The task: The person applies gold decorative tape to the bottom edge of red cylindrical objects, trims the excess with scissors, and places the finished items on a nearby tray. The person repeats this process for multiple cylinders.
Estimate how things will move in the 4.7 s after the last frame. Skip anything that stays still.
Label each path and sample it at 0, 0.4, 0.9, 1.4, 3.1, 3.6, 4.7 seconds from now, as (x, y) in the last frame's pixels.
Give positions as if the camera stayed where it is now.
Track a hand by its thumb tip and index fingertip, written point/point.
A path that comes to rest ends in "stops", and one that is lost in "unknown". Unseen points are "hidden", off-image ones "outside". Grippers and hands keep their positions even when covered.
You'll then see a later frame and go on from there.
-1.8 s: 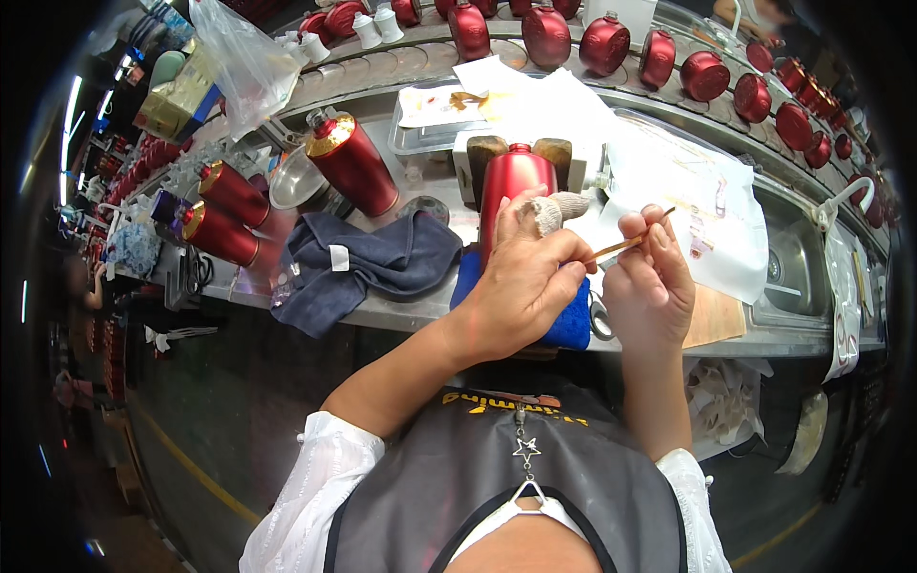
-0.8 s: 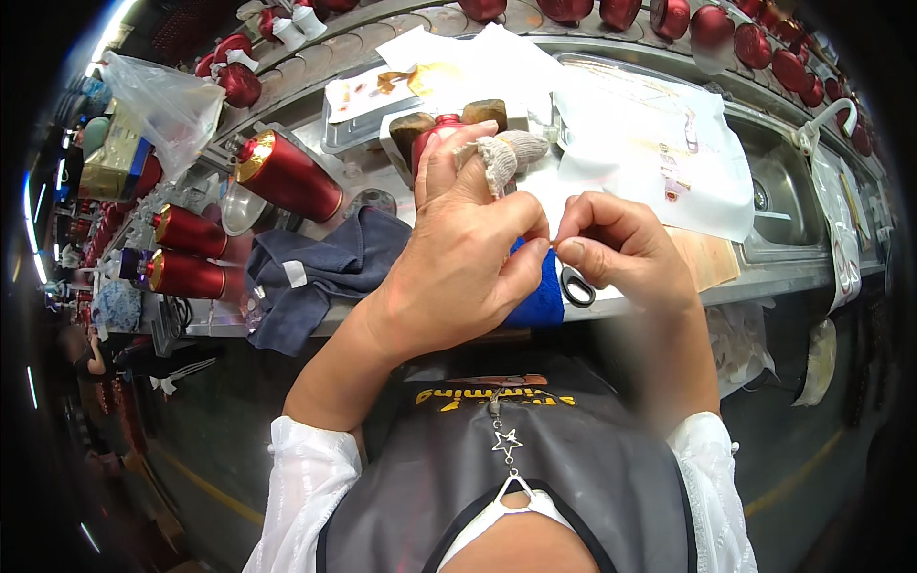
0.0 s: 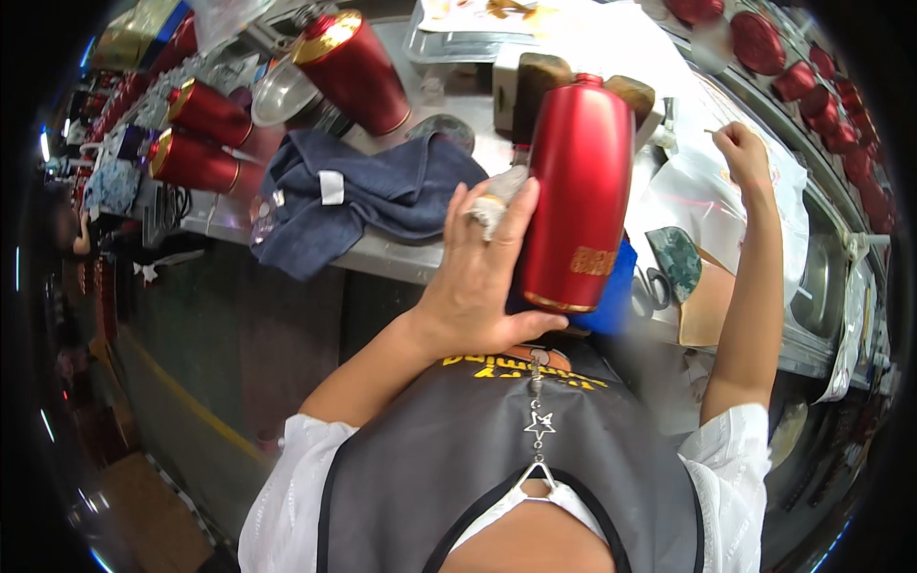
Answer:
gold tape strip: (556, 305) (559, 295) (574, 297) stops
left hand: (560, 320)/(529, 184) (548, 306)/(534, 184) (564, 291)/(533, 182) stops
right hand: (715, 137)/(716, 142) (585, 315)/(595, 318) (582, 303)/(596, 311) (584, 298)/(601, 310) stops

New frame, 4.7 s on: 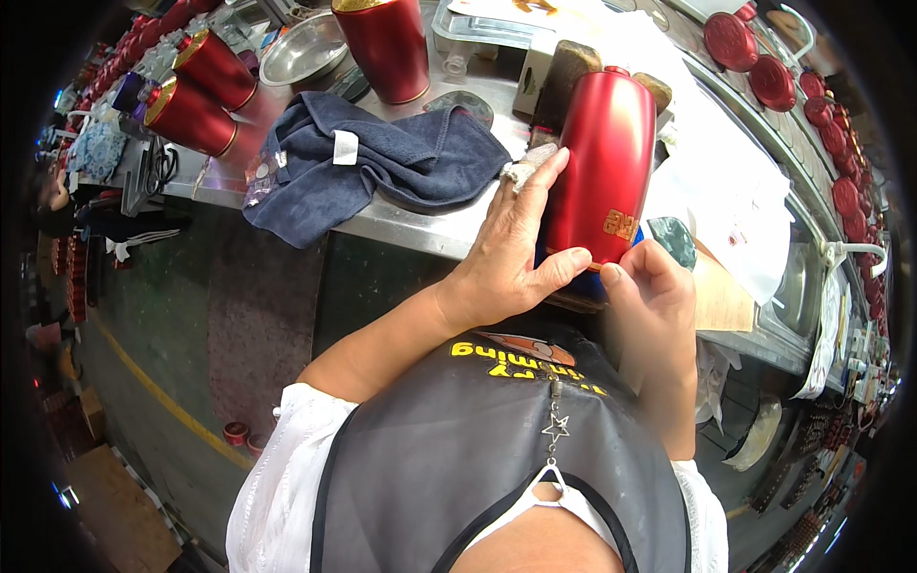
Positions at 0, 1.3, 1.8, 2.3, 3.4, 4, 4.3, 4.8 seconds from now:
left hand: (588, 265)/(557, 154) (544, 289)/(579, 293) (536, 283)/(567, 282) (547, 267)/(574, 270) (575, 257)/(560, 188) stops

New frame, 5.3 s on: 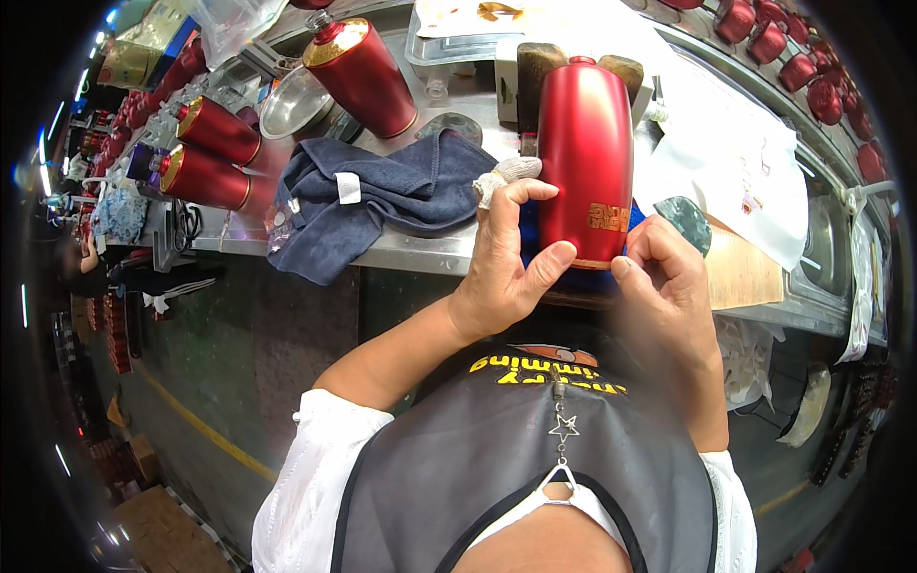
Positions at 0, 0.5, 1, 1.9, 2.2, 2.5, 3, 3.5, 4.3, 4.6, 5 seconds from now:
black-handled scissors: hidden hidden hidden hidden hidden hidden hidden hidden (662, 256) (679, 279) (634, 336)
left hand: (577, 257)/(548, 189) (576, 256)/(547, 188) (580, 259)/(549, 189) (572, 251)/(545, 191) (579, 257)/(548, 191) (578, 260)/(546, 192) (553, 292)/(575, 284) (550, 295)/(564, 296) (543, 288)/(556, 295) (567, 260)/(560, 215) (568, 259)/(561, 210)
right hand: (616, 262)/(638, 272) (614, 263)/(637, 273) (616, 262)/(635, 268) (596, 258)/(630, 257) (599, 255)/(629, 256) (599, 254)/(629, 255) (600, 253)/(631, 255) (603, 254)/(628, 253) (663, 273)/(675, 255) (686, 304)/(700, 290) (621, 382)/(648, 365)

